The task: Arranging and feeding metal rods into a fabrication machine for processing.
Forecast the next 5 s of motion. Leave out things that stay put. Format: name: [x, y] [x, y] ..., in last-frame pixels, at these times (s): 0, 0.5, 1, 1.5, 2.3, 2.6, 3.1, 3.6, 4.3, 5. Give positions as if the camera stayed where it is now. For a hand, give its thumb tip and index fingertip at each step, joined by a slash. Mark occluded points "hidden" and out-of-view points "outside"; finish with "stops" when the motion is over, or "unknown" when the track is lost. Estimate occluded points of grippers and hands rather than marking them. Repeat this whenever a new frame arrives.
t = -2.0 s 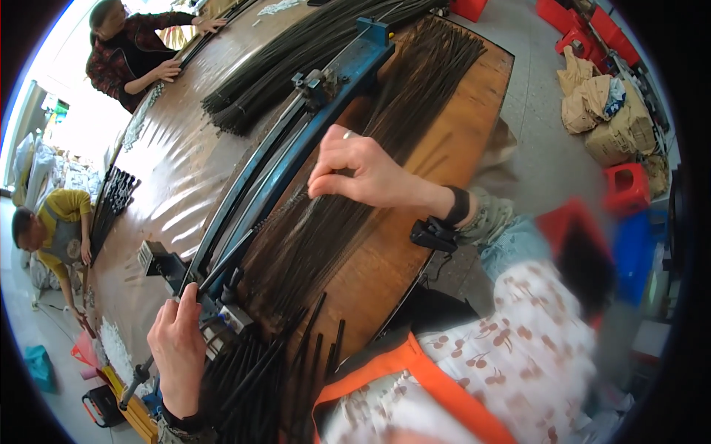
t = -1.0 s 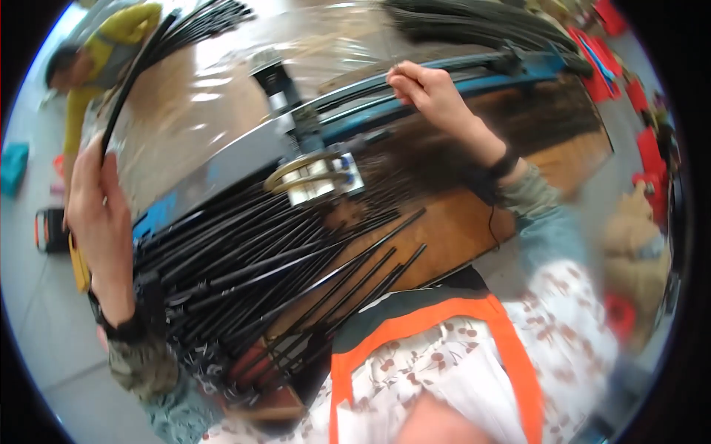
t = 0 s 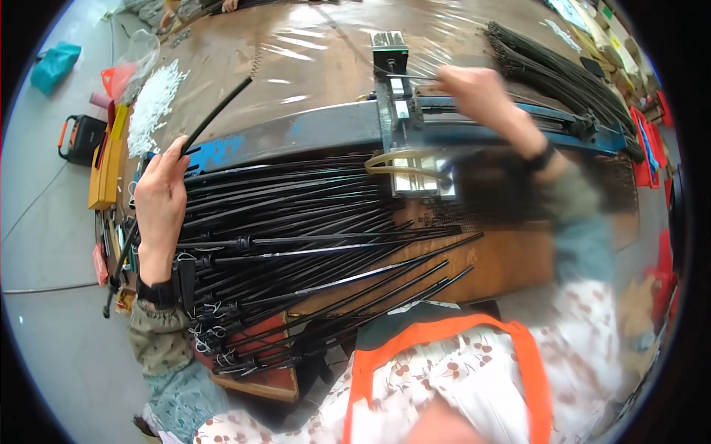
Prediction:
black tube with collar: [162, 172] [265, 118] [278, 117] [285, 119] [262, 16] stops
black tube with collar: hidden hidden hidden hidden [352, 266] [366, 275] [327, 243] [334, 238] [368, 240] [462, 107]
long thin coil spring: [317, 13] [465, 101] [467, 96] hidden hidden hidden hidden hidden hidden hidden
long thin coil spring: hidden hidden hidden hidden hidden hidden hidden hidden [498, 226] [545, 167]
left hand: [181, 159]/[181, 135] [349, 107]/[337, 104] [355, 106]/[351, 103] [347, 106]/[334, 110] [345, 215]/[352, 201] [399, 263]/[414, 239] [352, 233]/[364, 214] [351, 237]/[366, 217] [387, 247]/[395, 233] [469, 123]/[480, 115]
right hand: [446, 86]/[440, 81] [551, 109]/[551, 107] [553, 117]/[549, 105] [492, 167]/[490, 150] [464, 236]/[466, 232] [477, 221]/[476, 213] [464, 190]/[458, 182] [444, 217]/[451, 209] [473, 239]/[466, 226] [534, 161]/[550, 133]

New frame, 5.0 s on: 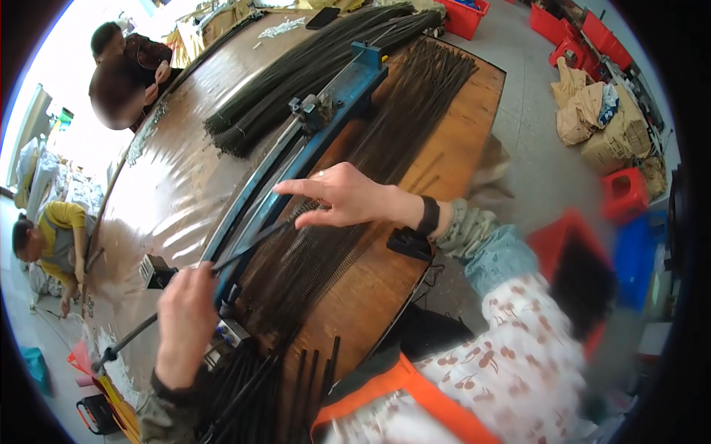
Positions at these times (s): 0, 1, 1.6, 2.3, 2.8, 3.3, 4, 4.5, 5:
black tube with collar: [189, 289] [223, 256] [202, 295] [115, 352] [143, 411] [147, 398] [167, 335] [171, 339] [175, 337]
long thin coil spring: [317, 202] [342, 161] [321, 204] [180, 212] [123, 244] [98, 286] [250, 194] [248, 201] hidden
left hand: [207, 284]/[205, 273] [250, 247]/[252, 228] [215, 292]/[218, 268] [116, 359]/[110, 350] [139, 415]/[130, 408] [142, 401]/[135, 397] [173, 314]/[166, 319] [179, 313]/[178, 313] [179, 316]/[178, 321]
right hand: [305, 209]/[286, 175] [336, 153]/[329, 147] [290, 236]/[285, 227] [262, 201]/[249, 196] [169, 315]/[171, 304] [183, 318]/[184, 310] [303, 121]/[302, 119] [296, 121]/[297, 117] [275, 197]/[254, 198]

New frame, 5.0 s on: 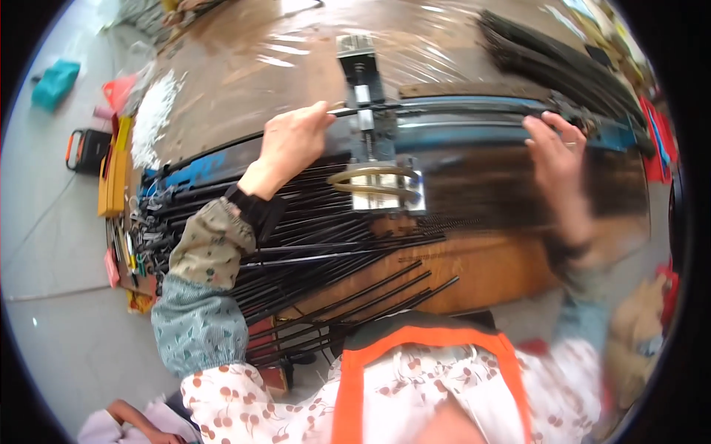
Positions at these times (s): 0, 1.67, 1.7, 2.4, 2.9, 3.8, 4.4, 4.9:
black tube with collar: [272, 131] hidden hidden hidden [268, 48] stops
black tube with collar: [328, 307] [287, 320] [290, 316] [301, 295] [346, 283] [434, 112] [354, 151] [154, 104]
long thin coil spring: hidden hidden hidden [462, 239] [463, 249] [532, 156] [500, 156] [414, 33]
left hand: [329, 117]/[319, 120] [369, 283]/[370, 276] [370, 284]/[372, 277] [325, 284]/[330, 282] [345, 286]/[357, 274] [401, 121]/[418, 117] [317, 152]/[352, 124] [157, 102]/[156, 88]
right hand: [536, 140]/[530, 123] [448, 251]/[429, 244] [449, 251]/[431, 244] [430, 261]/[419, 253] [425, 262]/[417, 254] [529, 139]/[537, 117] [458, 162]/[473, 134] [487, 120]/[486, 113]

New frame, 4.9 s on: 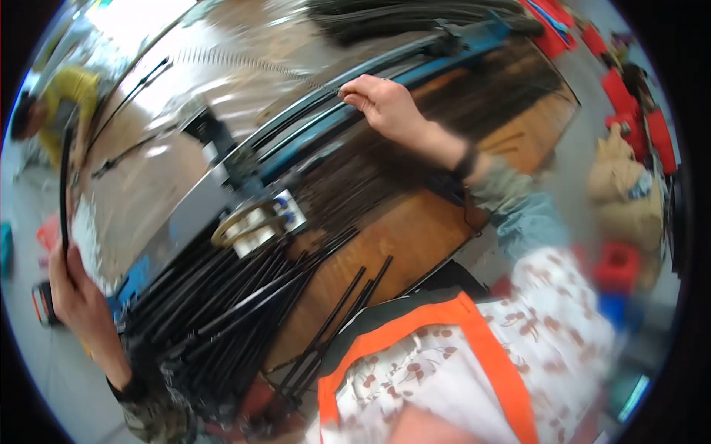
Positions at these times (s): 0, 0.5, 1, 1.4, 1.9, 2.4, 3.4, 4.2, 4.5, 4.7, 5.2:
black tube with collar: [66, 253] [128, 295] [188, 200] [187, 200] [189, 203] [194, 202] [133, 132] stops
black tube with collar: hidden [247, 316] [247, 316] [247, 316] [247, 316] [247, 316] [267, 268] [107, 305] [111, 290] [112, 293] [154, 228]
long thin coil spring: [239, 60] [131, 79] [336, 78] [333, 90] hidden hidden hidden hidden hidden hidden hidden
long thin coil spring: hidden hidden hidden hidden hidden hidden [405, 181] [127, 64] [153, 133] [189, 134] [333, 92]
left hand: [67, 249]/[62, 237] [113, 319]/[105, 308] [166, 229]/[166, 218] [211, 178]/[204, 186] [207, 174]/[203, 183] [208, 180]/[201, 190] [275, 270]/[281, 241] [108, 306]/[97, 290] [113, 289]/[103, 274] [117, 290]/[108, 275] [204, 179]/[197, 186]
right hand: [348, 97]/[344, 90] [208, 165]/[207, 158] [421, 36]/[414, 36] [434, 42]/[435, 39] [396, 100]/[382, 88] [341, 167]/[329, 158] [377, 197]/[371, 178] [197, 166]/[191, 159] [208, 181]/[209, 172] [270, 97]/[265, 99] [425, 44]/[425, 43]

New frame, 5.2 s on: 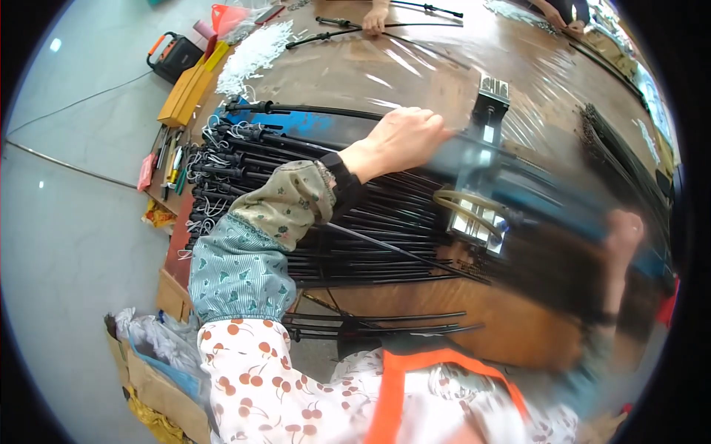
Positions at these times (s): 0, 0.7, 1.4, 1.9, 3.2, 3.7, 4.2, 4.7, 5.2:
black tube with collar: [372, 115] [386, 118] [409, 115] [381, 69] stops
black tube with collar: hidden hidden hidden hidden [376, 293] [442, 295] [579, 213] [553, 183] [433, 99]
long thin coil spring: hidden hidden hidden hidden [519, 294] [532, 301] [601, 258] [588, 248] [565, 185]
left hand: [443, 134]/[430, 131] [441, 133]/[431, 132] [419, 122]/[417, 120] [387, 187]/[392, 179] [398, 291]/[399, 289] [429, 296]/[450, 287] [535, 191]/[554, 187] [509, 163]/[537, 161] [410, 103]/[429, 91]
right hand: [616, 217]/[616, 217] [571, 237]/[573, 224] [531, 231]/[541, 232] [572, 286]/[573, 280] [477, 291]/[477, 282] [489, 302]/[498, 282] [602, 253]/[614, 245] [576, 253]/[597, 233] [574, 214]/[585, 199]

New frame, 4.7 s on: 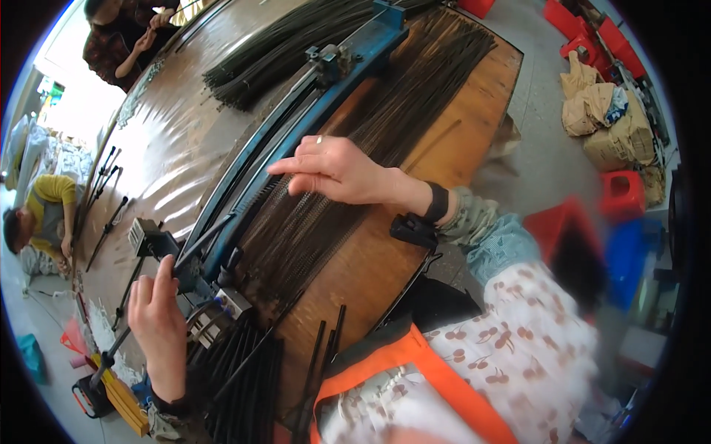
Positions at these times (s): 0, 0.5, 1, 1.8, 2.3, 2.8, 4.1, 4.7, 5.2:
black tube with collar: [163, 277] [125, 326] [136, 384] [156, 300] [166, 304] [171, 293] [133, 292] stops
black tube with collar: [231, 377] [231, 377] [231, 377] [231, 377] [231, 377] [231, 377] [222, 359] [95, 386] [140, 394]
long thin coil spring: [283, 175] [207, 200] [105, 214] [255, 139] [251, 154] hidden hidden hidden hidden
long thin coil spring: hidden hidden hidden hidden hidden hidden [305, 246] [149, 200] [69, 295]
left hand: [168, 283]/[167, 254] [130, 336]/[121, 322] [131, 401]/[121, 394] [162, 287]/[158, 292] [170, 287]/[171, 288] [170, 285]/[168, 292] [225, 361]/[214, 344] [97, 390]/[87, 383] [138, 395]/[130, 390]
right hand: [288, 193]/[263, 165] [242, 188]/[226, 172] [158, 281]/[157, 274] [309, 70]/[309, 68] [311, 77]/[310, 73] [275, 212]/[262, 204] [303, 238]/[287, 223] [163, 256]/[161, 254] [134, 287]/[133, 281]

